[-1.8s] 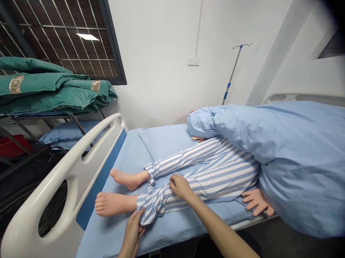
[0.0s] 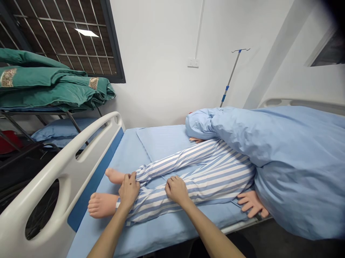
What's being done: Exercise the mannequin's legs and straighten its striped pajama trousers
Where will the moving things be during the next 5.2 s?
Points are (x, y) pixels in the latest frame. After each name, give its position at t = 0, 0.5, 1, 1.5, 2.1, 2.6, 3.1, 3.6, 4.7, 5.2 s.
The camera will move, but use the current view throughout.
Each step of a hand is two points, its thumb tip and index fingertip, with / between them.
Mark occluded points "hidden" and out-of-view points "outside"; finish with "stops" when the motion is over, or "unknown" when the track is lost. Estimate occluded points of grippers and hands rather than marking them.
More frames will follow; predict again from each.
left hand: (136, 180)/(136, 173) (147, 169)/(148, 166) (149, 170)/(148, 168) (147, 160)/(148, 161) (159, 152)/(160, 154) (169, 145)/(171, 147) (180, 143)/(182, 145) (172, 147)/(174, 150) (155, 152)/(158, 158) (167, 148)/(168, 153)
right hand: (169, 183)/(169, 185) (168, 183)/(169, 186) (158, 177)/(159, 180) (148, 155)/(149, 160) (162, 148)/(164, 153) (174, 142)/(176, 147) (186, 139)/(188, 144) (192, 142)/(194, 145) (162, 150)/(163, 155) (182, 140)/(183, 145)

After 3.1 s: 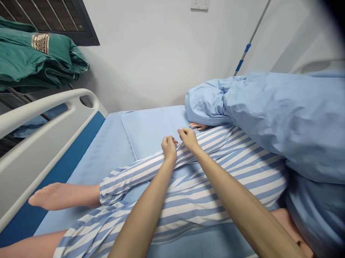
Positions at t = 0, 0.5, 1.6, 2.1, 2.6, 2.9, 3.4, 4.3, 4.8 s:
left hand: (172, 136)/(176, 138) (159, 144)/(163, 148) (130, 153)/(135, 163) (150, 146)/(153, 153) (181, 138)/(182, 145) (191, 143)/(191, 148) (146, 156)/(144, 165) (133, 157)/(132, 163) (142, 145)/(146, 153)
right hand: (181, 129)/(184, 137) (191, 133)/(194, 138) (143, 150)/(144, 158) (176, 132)/(176, 139) (195, 129)/(197, 136) (203, 126)/(205, 134) (184, 136)/(187, 144) (137, 148)/(140, 155) (158, 141)/(161, 149)

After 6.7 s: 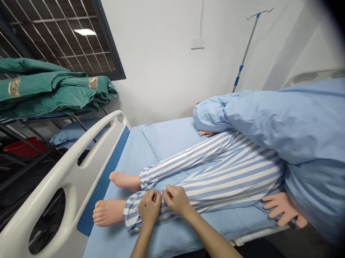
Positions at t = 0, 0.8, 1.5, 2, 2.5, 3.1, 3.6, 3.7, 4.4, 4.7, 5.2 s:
left hand: (156, 194)/(155, 201) (160, 190)/(159, 198) (165, 188)/(165, 197) (184, 176)/(186, 185) (204, 177)/(205, 187) (224, 170)/(227, 179) (228, 176)/(231, 186) (219, 178)/(222, 189) (153, 191)/(153, 201) (153, 189)/(153, 199) (171, 188)/(173, 198)
right hand: (164, 193)/(168, 198) (163, 189)/(166, 195) (169, 183)/(175, 191) (188, 177)/(192, 185) (211, 170)/(216, 179) (232, 165)/(234, 175) (236, 168)/(240, 178) (236, 167)/(240, 178) (161, 186)/(166, 195) (156, 185)/(160, 194) (177, 178)/(181, 187)

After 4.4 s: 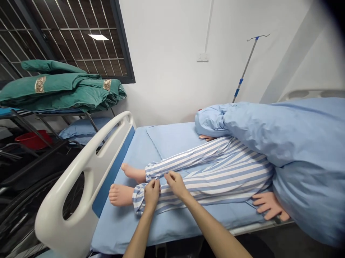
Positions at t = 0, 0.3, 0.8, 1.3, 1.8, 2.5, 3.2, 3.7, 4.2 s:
left hand: (159, 179)/(159, 188) (159, 178)/(159, 186) (175, 177)/(176, 186) (188, 172)/(189, 180) (205, 170)/(207, 178) (228, 175)/(228, 180) (164, 178)/(162, 183) (156, 181)/(154, 187) (153, 179)/(152, 185)
right hand: (166, 174)/(171, 182) (162, 174)/(165, 182) (180, 170)/(183, 178) (195, 169)/(198, 177) (214, 167)/(217, 176) (237, 162)/(241, 171) (238, 163)/(242, 172) (181, 173)/(185, 181) (156, 175)/(159, 183)

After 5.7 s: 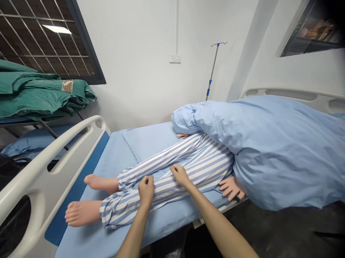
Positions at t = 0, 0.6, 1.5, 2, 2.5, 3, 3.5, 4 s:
left hand: (154, 177)/(153, 185) (174, 173)/(172, 181) (198, 170)/(197, 178) (198, 183)/(199, 195) (139, 221)/(136, 238) (140, 224)/(132, 238) (131, 255)/outside (110, 237)/(113, 247)
right hand: (170, 166)/(174, 173) (185, 161)/(188, 167) (209, 153)/(212, 160) (207, 165)/(210, 172) (160, 213)/(165, 220) (156, 213)/(159, 220) (148, 226)/(149, 232) (114, 203)/(112, 198)

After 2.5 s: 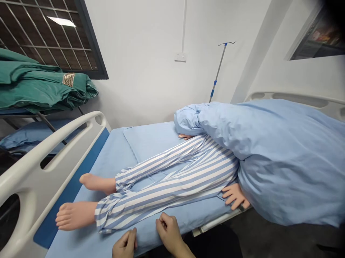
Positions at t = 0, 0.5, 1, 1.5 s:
left hand: (136, 227)/(132, 245) (136, 230)/(128, 245) outside (104, 246)/(106, 256)
right hand: (159, 219)/(163, 227) (154, 218)/(157, 226) (145, 232)/(146, 239) (110, 206)/(107, 200)

